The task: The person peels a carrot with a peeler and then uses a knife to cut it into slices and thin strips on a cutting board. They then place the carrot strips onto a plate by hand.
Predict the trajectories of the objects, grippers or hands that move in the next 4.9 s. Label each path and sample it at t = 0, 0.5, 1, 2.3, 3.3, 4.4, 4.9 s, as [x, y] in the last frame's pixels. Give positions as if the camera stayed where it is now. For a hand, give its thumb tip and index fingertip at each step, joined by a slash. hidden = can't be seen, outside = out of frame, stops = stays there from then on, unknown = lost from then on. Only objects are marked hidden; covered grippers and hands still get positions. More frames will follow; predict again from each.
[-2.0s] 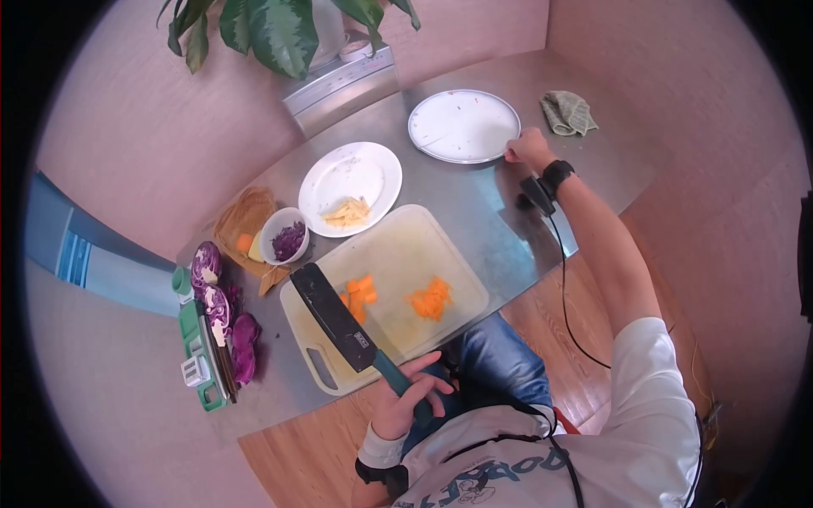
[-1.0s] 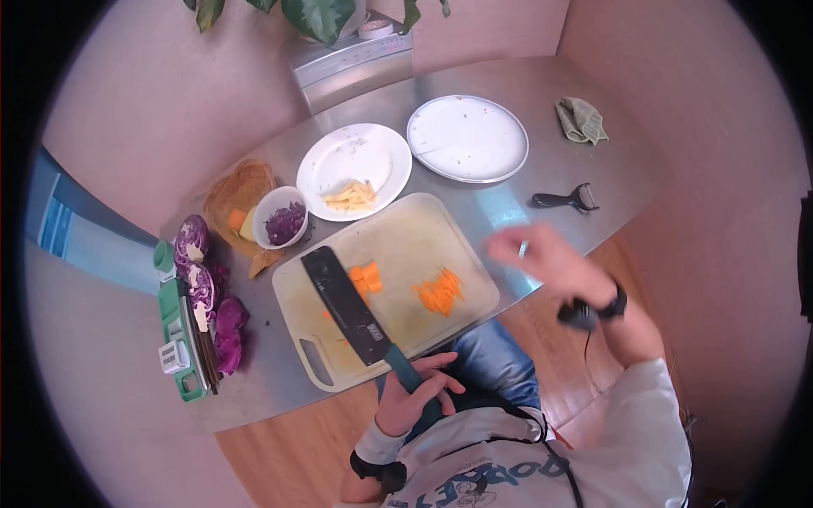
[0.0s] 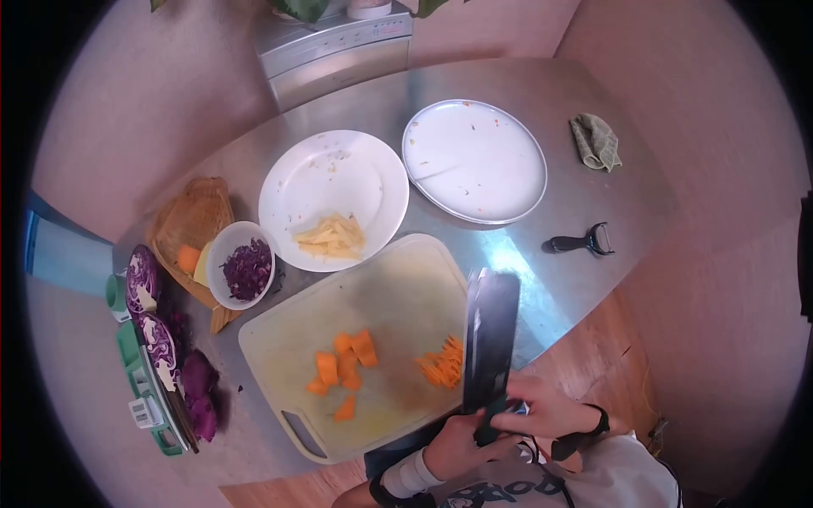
black cleaver with teal handle: [488, 364] [530, 329] [528, 363] [492, 388] [517, 355] [555, 231] [509, 368]
large bunch of carrot strips: [443, 364] [443, 364] [443, 364] [439, 359] [461, 304] [474, 195] [474, 195]
left hand: [506, 438]/[506, 409] [451, 437]/[446, 413] [429, 402]/[418, 375] [447, 383]/[441, 357] [473, 328]/[472, 301] [475, 199]/[475, 177] [438, 349]/[432, 319]
right hand: [494, 420]/[479, 402] [550, 386]/[532, 363] [560, 395]/[546, 373] [530, 411]/[514, 385] [554, 380]/[534, 353] [574, 277]/[569, 244] [556, 386]/[536, 359]

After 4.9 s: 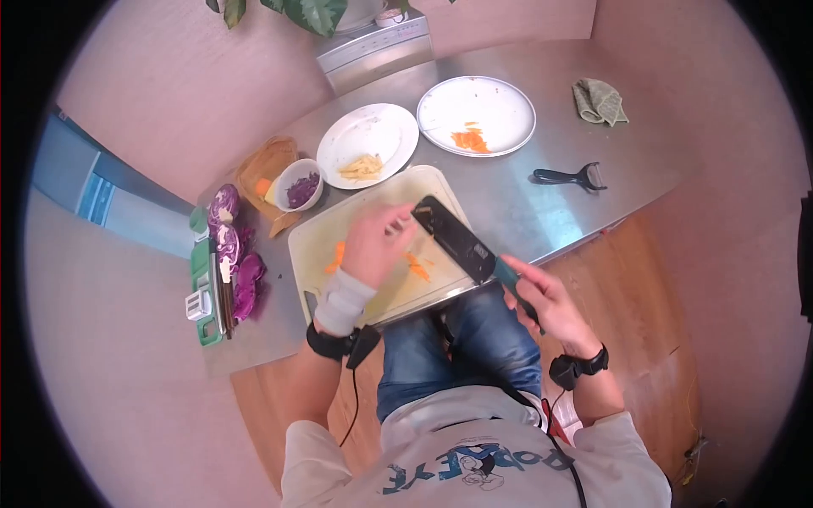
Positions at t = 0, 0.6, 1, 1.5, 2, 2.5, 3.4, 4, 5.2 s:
black cleaver with teal handle: [473, 255] [468, 286] [468, 282] [464, 288] [452, 288] [462, 261] [516, 153] [522, 151] [519, 194]
small bunch of carrot strips: [418, 268] [418, 268] [416, 268] [418, 268] [415, 267] [424, 236] [480, 131] [478, 134] hidden
left hand: [412, 228]/[410, 206] [420, 277]/[408, 253] [415, 278]/[407, 256] [417, 275]/[410, 255] [411, 270]/[409, 257] [417, 235]/[418, 228] [484, 128]/[482, 121] [478, 131]/[477, 121] [361, 209]/[358, 199]
right hand: [519, 282]/[503, 255] [510, 316]/[496, 287] [510, 312]/[497, 285] [508, 315]/[495, 289] [496, 316]/[482, 289] [506, 291]/[491, 265] [541, 186]/[531, 159] [547, 185]/[538, 157] [548, 240]/[544, 209]

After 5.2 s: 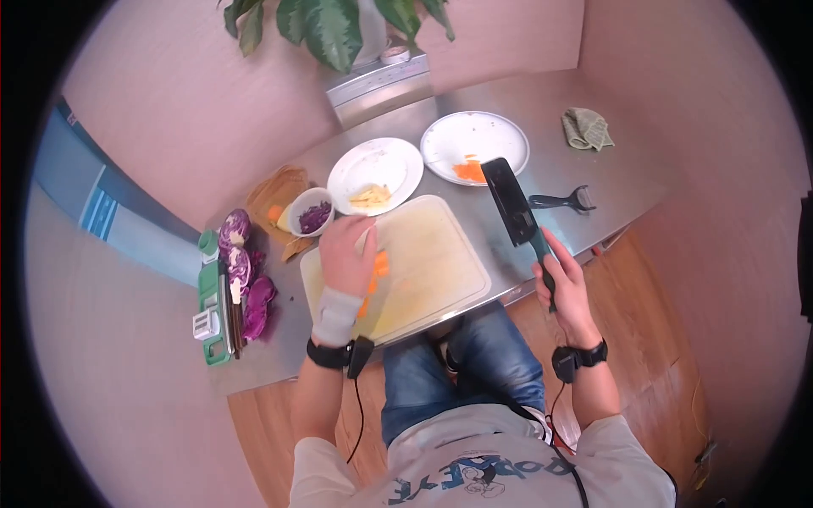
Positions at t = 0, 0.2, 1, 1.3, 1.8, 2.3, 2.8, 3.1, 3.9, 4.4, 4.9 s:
black cleaver with teal handle: [517, 217] [504, 258] [452, 298] [446, 302] [443, 303] [444, 302] [444, 302] [446, 302] [466, 298] [462, 302] [455, 302]
carrot slice: [363, 307] [363, 307] [363, 307] [363, 307] [361, 305] [359, 305] [358, 303] [345, 297] [395, 296] [425, 294] [424, 294]
left hand: [375, 233]/[372, 223] [349, 294]/[342, 282] [362, 313]/[355, 303] [362, 312]/[355, 300] [361, 313]/[356, 305] [356, 310]/[355, 301] [355, 308]/[356, 299] [346, 303]/[345, 296] [408, 297]/[407, 292] [420, 303]/[417, 295] [420, 306]/[416, 295]
right hand: [545, 256]/[540, 229] [532, 293]/[525, 272] [488, 334]/[480, 308] [482, 338]/[476, 311] [480, 340]/[474, 315] [482, 339]/[475, 314] [482, 338]/[475, 314] [483, 339]/[476, 314] [503, 338]/[496, 314] [500, 344]/[490, 316] [491, 346]/[479, 312]

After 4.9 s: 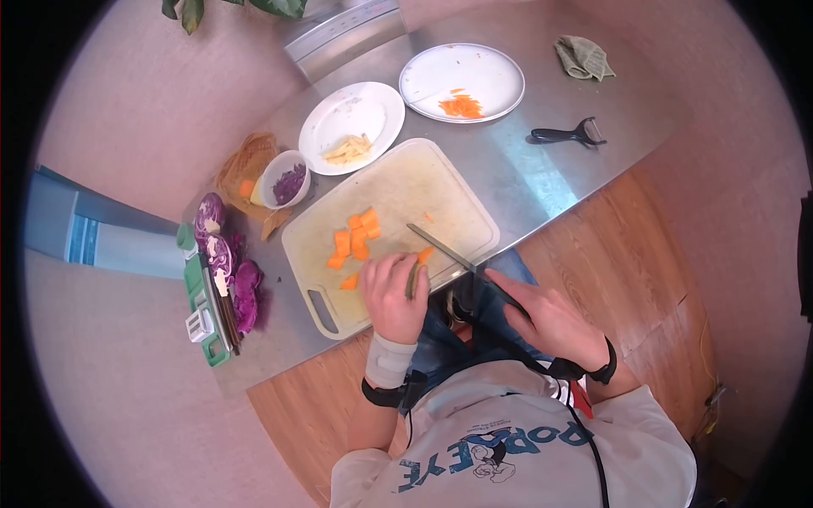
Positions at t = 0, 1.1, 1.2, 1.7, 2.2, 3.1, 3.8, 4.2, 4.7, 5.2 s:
black cleaver with teal handle: [464, 262] [458, 262] [457, 259] [451, 260] [447, 258] [451, 267] [447, 263] stops
right hand: [510, 310]/[492, 271] [506, 306]/[482, 264] [506, 306]/[480, 265] [502, 304]/[473, 264] [495, 302]/[465, 263] [500, 323]/[472, 280] [492, 322]/[466, 274] [491, 320]/[466, 271] [490, 305]/[468, 263] [491, 305]/[467, 264]

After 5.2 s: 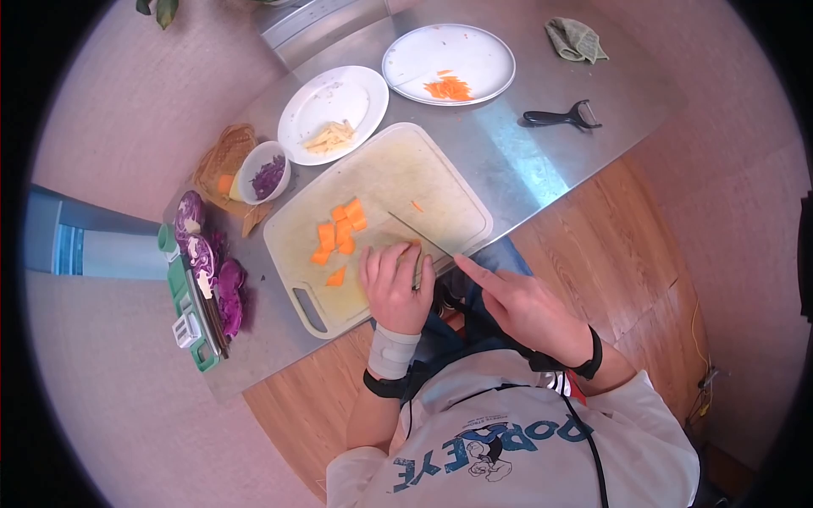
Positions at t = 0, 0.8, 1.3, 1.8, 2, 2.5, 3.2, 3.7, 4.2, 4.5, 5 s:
right hand: [487, 298]/[461, 255] [491, 313]/[466, 270] [488, 317]/[464, 270] [483, 315]/[460, 266] [482, 315]/[458, 265] [482, 303]/[454, 259] [487, 308]/[463, 263] [488, 317]/[463, 271] [488, 315]/[462, 271] [489, 312]/[462, 269] [483, 308]/[455, 267]

